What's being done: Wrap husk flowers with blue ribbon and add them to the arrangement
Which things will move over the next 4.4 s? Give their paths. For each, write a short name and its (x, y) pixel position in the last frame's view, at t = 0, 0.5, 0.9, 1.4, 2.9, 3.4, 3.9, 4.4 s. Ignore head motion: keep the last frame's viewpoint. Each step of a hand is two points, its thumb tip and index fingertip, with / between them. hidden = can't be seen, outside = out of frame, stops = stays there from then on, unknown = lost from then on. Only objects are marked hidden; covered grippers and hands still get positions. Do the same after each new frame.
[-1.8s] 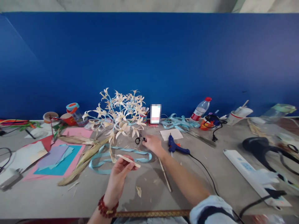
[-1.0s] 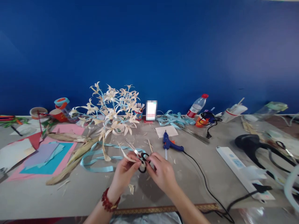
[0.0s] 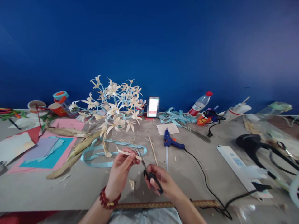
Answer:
black-handled scissors: (146, 170) (148, 171) (149, 170) (155, 154) (144, 170) (147, 170) (162, 156) (165, 159)
pale corn husk strip: (129, 154) (130, 153) (128, 152) (135, 159) (140, 159) (139, 159) (149, 168) (149, 157)
left hand: (134, 154)/(133, 155) (135, 153)/(134, 155) (135, 153)/(134, 153) (141, 164)/(141, 165) (139, 156)/(137, 160) (139, 156)/(138, 160) (149, 166)/(152, 168) (144, 162)/(147, 163)
right hand: (151, 180)/(149, 177) (153, 179)/(151, 178) (149, 177)/(155, 177) (145, 160)/(150, 158) (141, 178)/(146, 178) (143, 177)/(152, 177) (150, 168)/(156, 161) (153, 162)/(157, 158)

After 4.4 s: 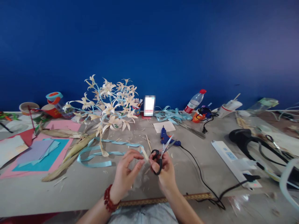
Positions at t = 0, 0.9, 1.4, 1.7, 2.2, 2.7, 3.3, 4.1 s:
black-handled scissors: (161, 156) (146, 172) (146, 171) (145, 171) (145, 171) (145, 171) (150, 156) (154, 153)
pale corn husk strip: (145, 155) (140, 153) (139, 152) (139, 151) (139, 151) (138, 153) (140, 159) (142, 158)
left hand: (141, 160)/(143, 160) (139, 157)/(140, 160) (139, 157)/(140, 161) (139, 157)/(139, 161) (138, 157)/(139, 160) (137, 157)/(138, 160) (137, 161)/(137, 165) (140, 159)/(140, 159)
right hand: (150, 159)/(154, 156) (145, 182)/(149, 180) (144, 179)/(149, 179) (144, 179)/(149, 179) (145, 179)/(149, 180) (144, 178)/(149, 181) (141, 166)/(146, 157) (144, 157)/(148, 154)

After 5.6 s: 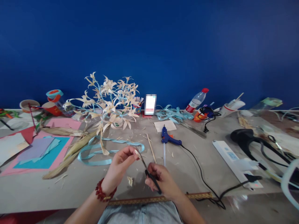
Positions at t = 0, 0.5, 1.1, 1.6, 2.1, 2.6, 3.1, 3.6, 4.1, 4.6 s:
black-handled scissors: (147, 170) (147, 171) (148, 171) (149, 171) (156, 162) (152, 152) (156, 153) (155, 153) (148, 169) (147, 168)
pale corn husk strip: (136, 153) (137, 153) (138, 154) (138, 155) (140, 158) (143, 162) (143, 160) (141, 156) (138, 152) (137, 152)
left hand: (138, 154)/(137, 156) (138, 154)/(137, 156) (139, 156)/(137, 158) (140, 155)/(137, 159) (141, 157)/(141, 161) (144, 161)/(143, 165) (142, 159)/(141, 160) (142, 156)/(141, 158) (139, 152)/(138, 155) (139, 152)/(137, 155)
right hand: (143, 181)/(151, 178) (143, 180)/(152, 178) (145, 183)/(154, 178) (147, 181)/(154, 178) (150, 167)/(155, 166) (142, 161)/(147, 153) (144, 160)/(151, 155) (143, 160)/(149, 153) (144, 179)/(149, 175) (143, 179)/(151, 176)

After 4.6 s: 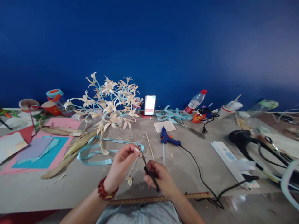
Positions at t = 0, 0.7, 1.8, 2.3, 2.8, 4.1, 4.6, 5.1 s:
black-handled scissors: (146, 167) (147, 169) (150, 163) (143, 162) (141, 164) stops
left hand: (139, 151)/(137, 154) (140, 153)/(138, 155) (140, 156)/(138, 159) (138, 152)/(137, 155) (137, 149)/(137, 149) (133, 147)/(133, 152) (131, 146)/(133, 148) (135, 150)/(136, 153)
right hand: (142, 179)/(150, 175) (143, 179)/(152, 176) (145, 171)/(152, 170) (142, 171)/(146, 165) (140, 148)/(137, 149) (141, 150)/(141, 153) (141, 149)/(141, 152) (138, 149)/(137, 149)

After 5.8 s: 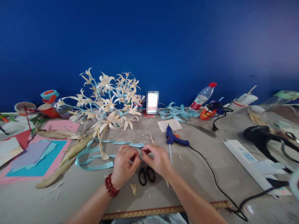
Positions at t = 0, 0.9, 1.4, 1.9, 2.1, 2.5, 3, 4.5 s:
left hand: (138, 154)/(139, 159) (139, 154)/(139, 160) (138, 154)/(139, 160) (137, 154)/(137, 161) (139, 155)/(136, 162) (139, 151)/(141, 153) (144, 156)/(143, 158) (139, 155)/(138, 158)
right hand: (144, 152)/(143, 154) (146, 150)/(144, 149) (143, 154)/(142, 154) (147, 153)/(140, 148) (145, 154)/(144, 154) (144, 149)/(145, 152) (143, 153)/(146, 155) (149, 151)/(148, 151)

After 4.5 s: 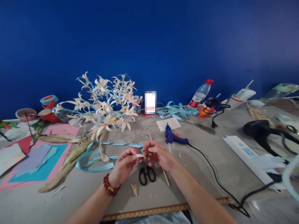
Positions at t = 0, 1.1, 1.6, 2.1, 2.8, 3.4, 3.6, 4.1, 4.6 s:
pale corn husk strip: (140, 156) (131, 132) hidden hidden hidden (140, 156) (146, 158) (144, 160) (142, 163)
small corn husk petal: hidden (146, 129) (146, 129) (146, 129) (144, 127) (150, 140) (148, 149) (147, 160) (145, 157)
left hand: (137, 155)/(136, 159) (133, 133)/(134, 133) (131, 133)/(131, 131) (153, 158)/(154, 151) (126, 161)/(129, 164) (135, 153)/(140, 155) (149, 155)/(148, 159) (148, 161)/(150, 167) (143, 161)/(143, 166)
right hand: (147, 151)/(146, 151) (159, 134)/(159, 140) (158, 135)/(158, 140) (151, 146)/(152, 153) (147, 127)/(144, 127) (157, 147)/(150, 144) (156, 159)/(147, 157) (148, 158)/(150, 161) (149, 156)/(150, 159)

